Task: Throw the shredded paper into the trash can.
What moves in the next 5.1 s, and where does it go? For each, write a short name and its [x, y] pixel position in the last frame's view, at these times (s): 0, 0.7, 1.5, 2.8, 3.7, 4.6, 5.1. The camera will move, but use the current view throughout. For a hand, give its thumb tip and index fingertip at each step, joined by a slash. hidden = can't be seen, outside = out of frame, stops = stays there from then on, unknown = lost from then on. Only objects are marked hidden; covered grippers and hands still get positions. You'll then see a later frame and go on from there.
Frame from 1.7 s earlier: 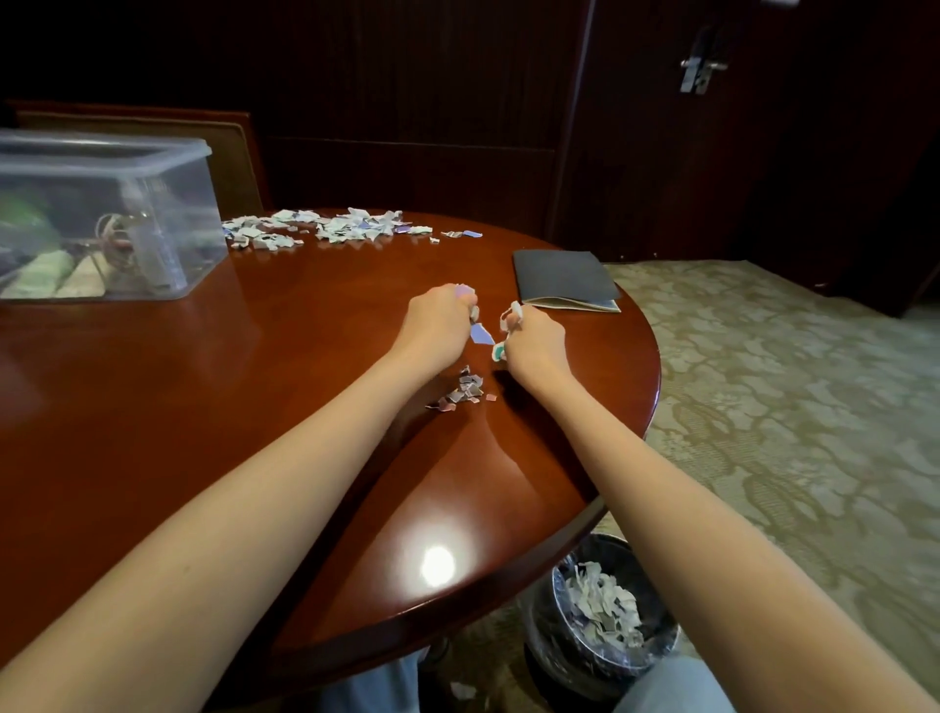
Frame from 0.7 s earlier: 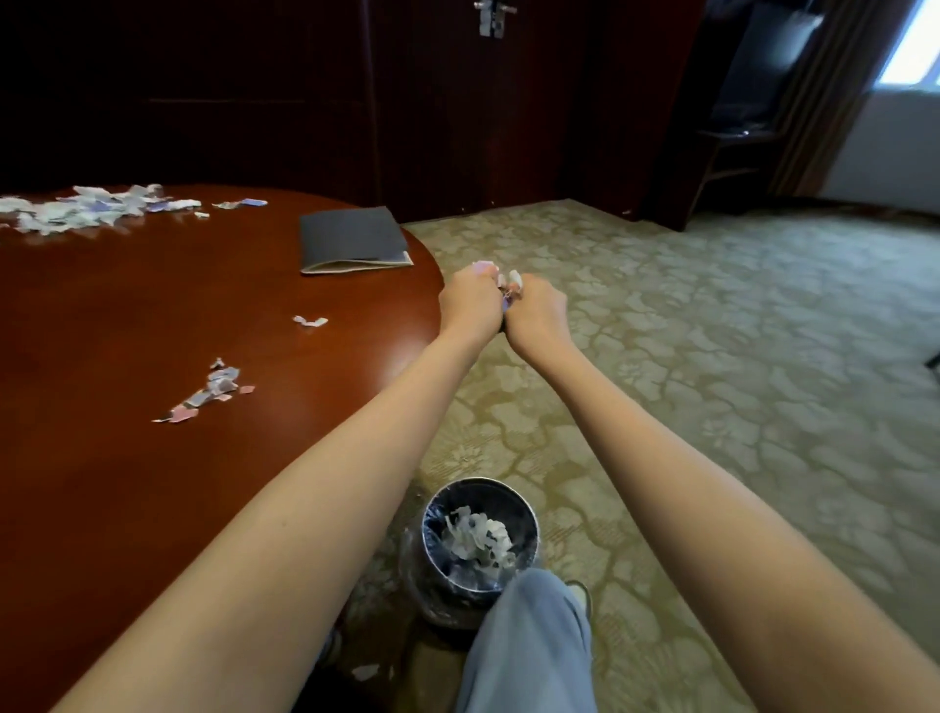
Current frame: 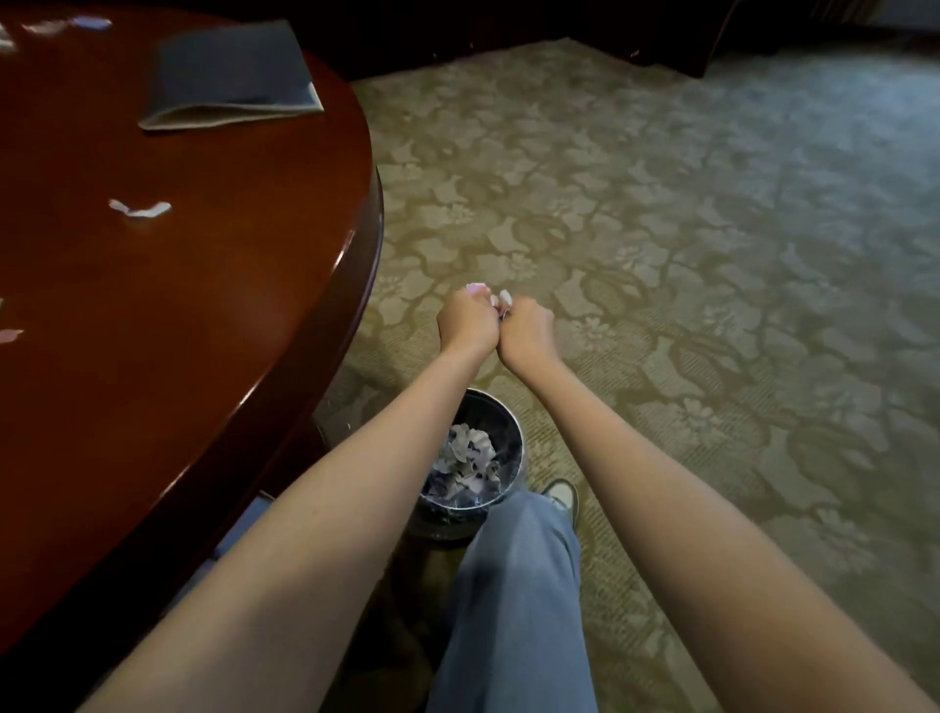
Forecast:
handful of torn paper scraps: [496, 303] [473, 399] [462, 437] [449, 463] [449, 463] hidden hidden
left hand: [475, 296]/[494, 310] [462, 396]/[468, 407] [446, 414]/[458, 424] [460, 208]/[482, 226] outside outside outside
right hand: [501, 308]/[502, 330] [477, 413]/[473, 421] [476, 427]/[475, 437] [512, 270]/[504, 289] [127, 182]/[141, 164] outside outside

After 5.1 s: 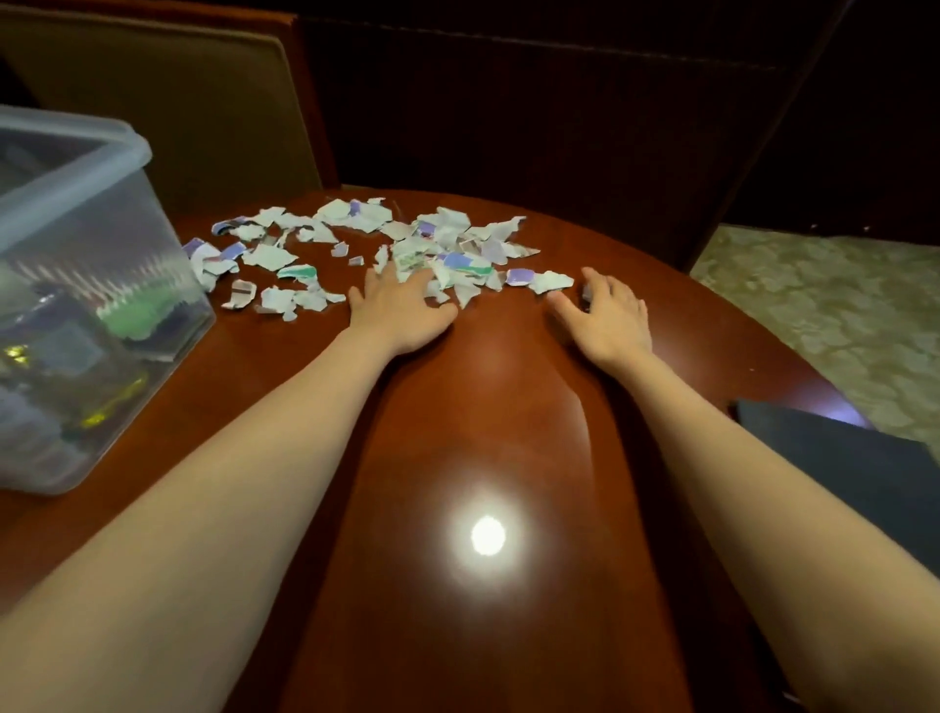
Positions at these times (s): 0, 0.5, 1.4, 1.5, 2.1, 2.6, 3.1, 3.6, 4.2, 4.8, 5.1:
bunch of white paper scraps: [445, 268] [448, 276] [472, 338] [480, 352] [537, 475] outside hidden outside outside outside outside
left hand: [451, 304]/[431, 265] [435, 278]/[436, 250] [451, 345]/[451, 345] [454, 365]/[457, 363] [513, 506]/[501, 503] outside unknown
right hand: [552, 288]/[584, 264] [441, 283]/[458, 251] [477, 335]/[497, 327] [490, 353]/[507, 342] [582, 562]/[577, 525] unknown

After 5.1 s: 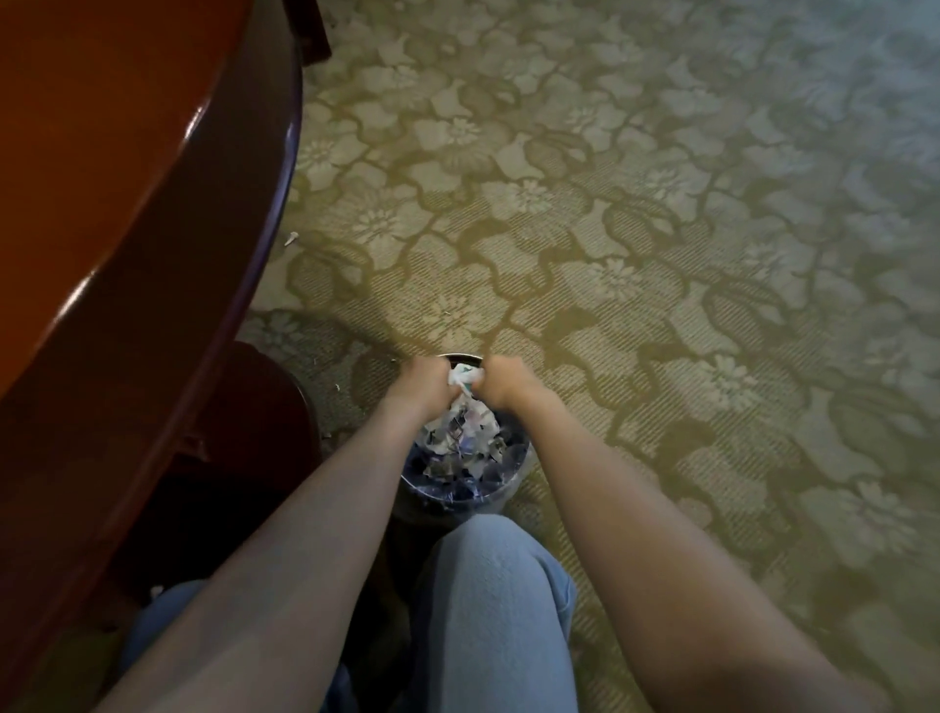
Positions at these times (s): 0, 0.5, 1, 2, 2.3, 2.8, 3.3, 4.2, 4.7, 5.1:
bunch of white paper scraps: [464, 378] [447, 376] [464, 425] [464, 425] [464, 425] [464, 425] [464, 425] hidden hidden hidden
left hand: [456, 385]/[441, 386] [451, 384]/[434, 386] [445, 392]/[435, 400] [438, 327]/[447, 334] [444, 277]/[456, 282] outside outside outside outside outside
right hand: [478, 380]/[488, 394] [467, 391]/[471, 394] [482, 392]/[478, 396] [532, 352]/[531, 352] [519, 309]/[518, 311] [439, 13]/[446, 42] outside outside outside outside

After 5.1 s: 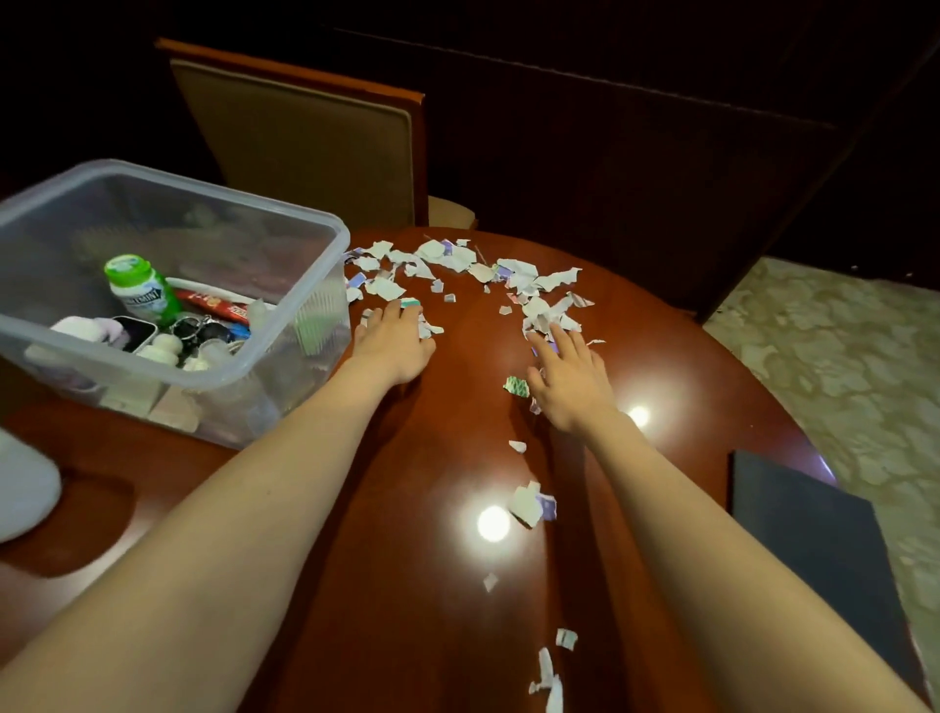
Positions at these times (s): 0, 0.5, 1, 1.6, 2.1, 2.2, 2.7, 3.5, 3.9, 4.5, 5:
pile of shredded paper: [458, 279] [434, 278] [421, 292] [410, 337] [416, 353] [421, 354] [440, 367] [463, 396] [467, 403] [483, 474] [476, 490]
left hand: [429, 330]/[416, 298] [423, 277]/[399, 252] [427, 294]/[398, 272] [369, 257]/[328, 246] [407, 286]/[375, 265] [408, 275]/[379, 252] [420, 272]/[403, 251] [440, 295]/[412, 273] [486, 341]/[472, 309] [500, 338]/[496, 305] [509, 347]/[502, 317]
right hand: [532, 361]/[530, 325] [519, 270]/[523, 243] [470, 289]/[471, 267] [430, 258]/[425, 229] [412, 267]/[403, 245] [420, 274]/[409, 250] [438, 287]/[428, 264] [541, 297]/[539, 279] [493, 348]/[489, 316] [519, 349]/[525, 317] [527, 325]/[530, 303]

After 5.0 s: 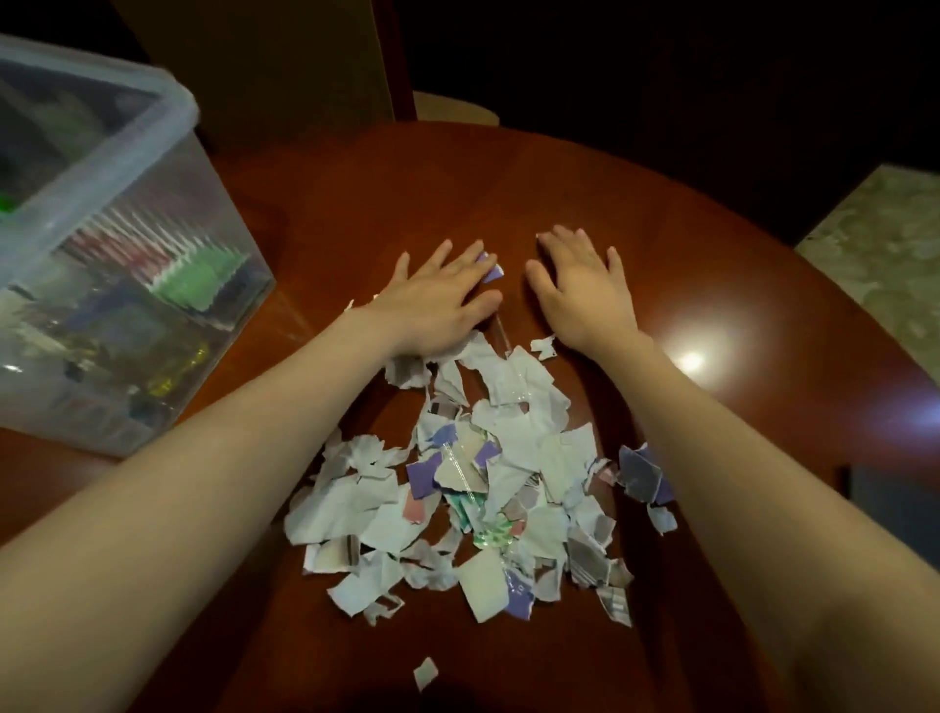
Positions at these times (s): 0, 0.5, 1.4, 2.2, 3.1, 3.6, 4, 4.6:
pile of shredded paper: [470, 470] [477, 472] [443, 496] [460, 582] outside [422, 627] [407, 623] [376, 613]
left hand: [499, 292]/[495, 247] [489, 404]/[491, 335] [422, 365]/[395, 307] outside/[343, 607] outside outside outside outside
right hand: [530, 258]/[539, 225] [481, 421]/[496, 351] [548, 491]/[570, 415] outside/[573, 677] outside outside outside outside

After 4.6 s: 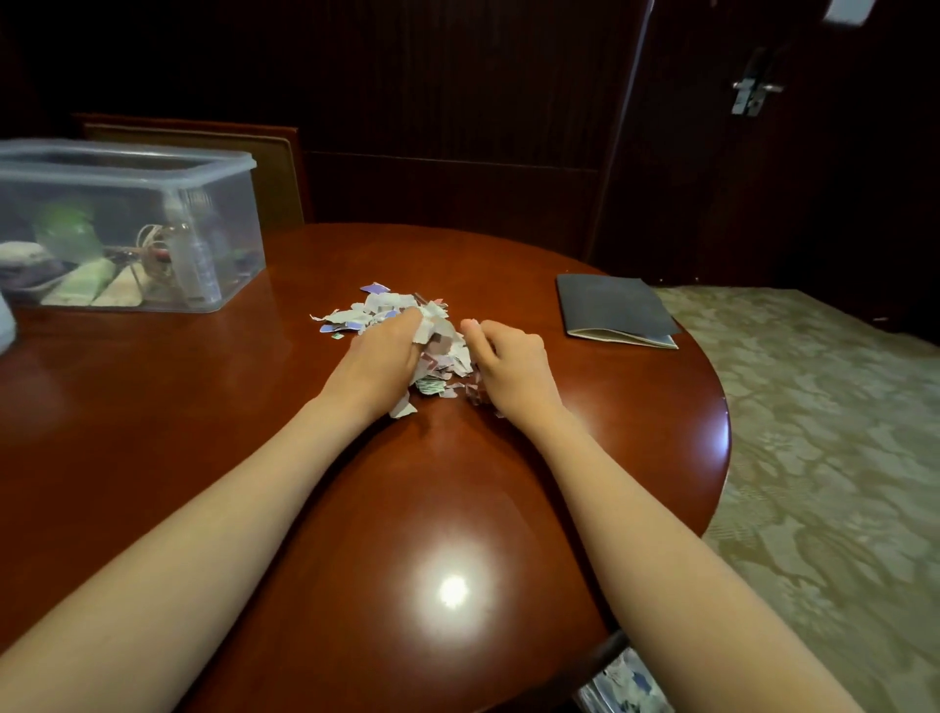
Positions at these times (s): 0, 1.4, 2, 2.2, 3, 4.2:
handful of white and purple paper scraps: [438, 341] [401, 317] [460, 297] [498, 312] [822, 376] [737, 585]
left hand: [414, 322]/[414, 337] [384, 300]/[381, 337] [429, 267]/[424, 276] [459, 279]/[451, 288] [767, 330]/[790, 352] [717, 547]/[716, 570]
right hand: [467, 317]/[480, 364] [444, 300]/[454, 334] [508, 266]/[510, 296] [553, 284]/[552, 311] [857, 360]/[857, 400] [760, 581]/[757, 606]

